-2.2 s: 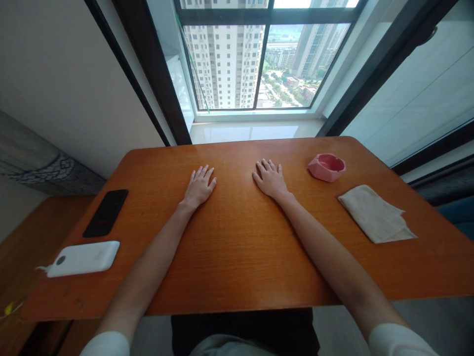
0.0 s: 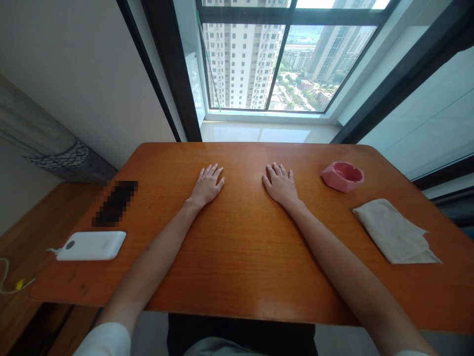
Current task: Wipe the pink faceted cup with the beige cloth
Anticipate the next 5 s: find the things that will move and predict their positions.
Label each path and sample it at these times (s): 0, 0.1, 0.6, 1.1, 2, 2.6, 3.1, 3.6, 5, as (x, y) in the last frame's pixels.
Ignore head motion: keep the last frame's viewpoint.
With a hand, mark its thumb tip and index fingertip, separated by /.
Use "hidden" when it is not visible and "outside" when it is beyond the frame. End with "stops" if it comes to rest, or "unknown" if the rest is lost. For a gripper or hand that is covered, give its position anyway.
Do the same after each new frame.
right hand: (265, 176)/(268, 167) (265, 176)/(268, 167) (265, 176)/(268, 167) (265, 176)/(268, 167) (265, 176)/(267, 167) (265, 176)/(268, 167) (265, 176)/(268, 167) (308, 161)/(307, 151) (275, 170)/(273, 155)

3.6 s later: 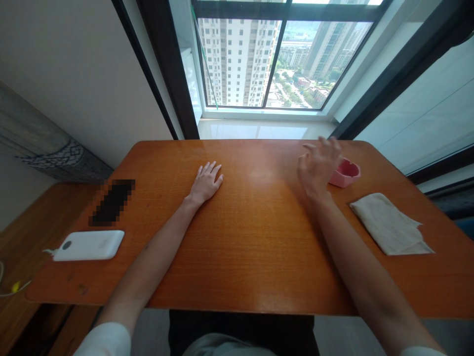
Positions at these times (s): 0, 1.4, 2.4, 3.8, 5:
beige cloth: (390, 225) (390, 225) (260, 265) (242, 255) (242, 255)
right hand: (305, 157)/(304, 147) (273, 166)/(270, 152) (248, 261)/(238, 234) (280, 172)/(284, 163) (280, 172)/(283, 164)

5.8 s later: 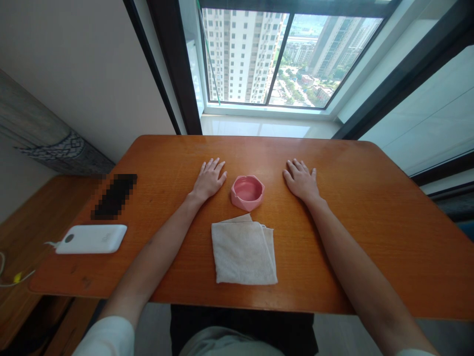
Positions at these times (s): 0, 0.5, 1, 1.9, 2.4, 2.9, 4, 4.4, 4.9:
pink faceted cup: (247, 193) (247, 193) (247, 193) (247, 193) (247, 193) (240, 185) (252, 188) (249, 189) (253, 189)
beige cloth: (244, 252) (244, 252) (238, 246) (296, 215) (246, 185) (251, 191) (267, 186) (266, 186) (260, 209)
right hand: (285, 170)/(287, 162) (254, 227)/(256, 225) (247, 221)/(240, 217) (300, 215)/(296, 230) (246, 207)/(241, 185) (236, 208)/(243, 203) (271, 178)/(256, 194) (264, 181)/(256, 200) (267, 167)/(250, 179)

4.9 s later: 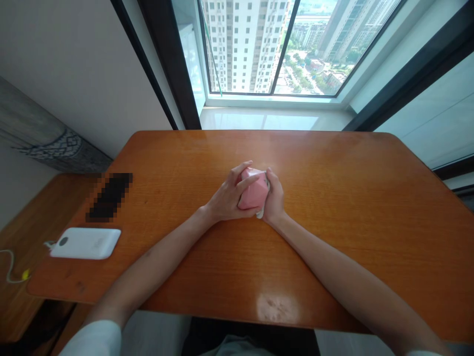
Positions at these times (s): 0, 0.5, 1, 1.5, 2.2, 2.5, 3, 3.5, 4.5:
pink faceted cup: (253, 190) (246, 190) (243, 187) (244, 188) (254, 189) stops
beige cloth: (261, 210) (261, 187) (260, 192) (262, 192) (265, 205) (265, 206) (264, 208) (264, 209) (268, 201)
left hand: (259, 214)/(257, 176) (246, 203)/(248, 169) (243, 201)/(249, 168) (243, 202)/(248, 168) (259, 222)/(254, 169) (260, 215)/(255, 171) (260, 215)/(255, 173) (260, 215)/(255, 173) (260, 225)/(257, 174)
right hand: (268, 166)/(251, 178) (261, 180)/(255, 202) (248, 187)/(252, 209) (249, 186)/(254, 207) (265, 162)/(253, 178) (266, 163)/(256, 178) (264, 166)/(258, 182) (266, 165)/(258, 179) (276, 161)/(250, 178)

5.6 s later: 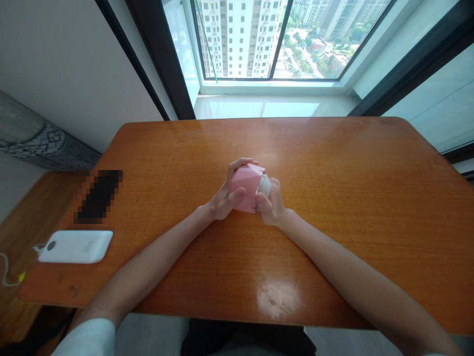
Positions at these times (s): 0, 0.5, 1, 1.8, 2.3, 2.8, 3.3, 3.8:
beige cloth: (264, 187) (265, 187) (266, 186) (266, 188) (271, 188) (267, 197) (264, 206) (263, 191)
left hand: (245, 199)/(250, 163) (256, 213)/(253, 168) (251, 214)/(249, 160) (254, 211)/(252, 169) (255, 215)/(250, 166) (255, 219)/(251, 164) (249, 214)/(248, 159) (243, 208)/(247, 161)

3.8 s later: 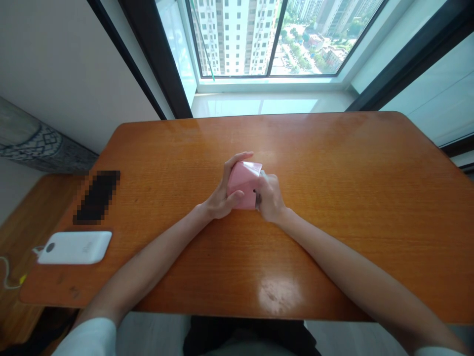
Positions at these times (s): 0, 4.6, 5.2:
beige cloth: (261, 188) (263, 183) (258, 214)
right hand: (257, 176)/(255, 198) (245, 175)/(252, 196) (256, 168)/(245, 182)

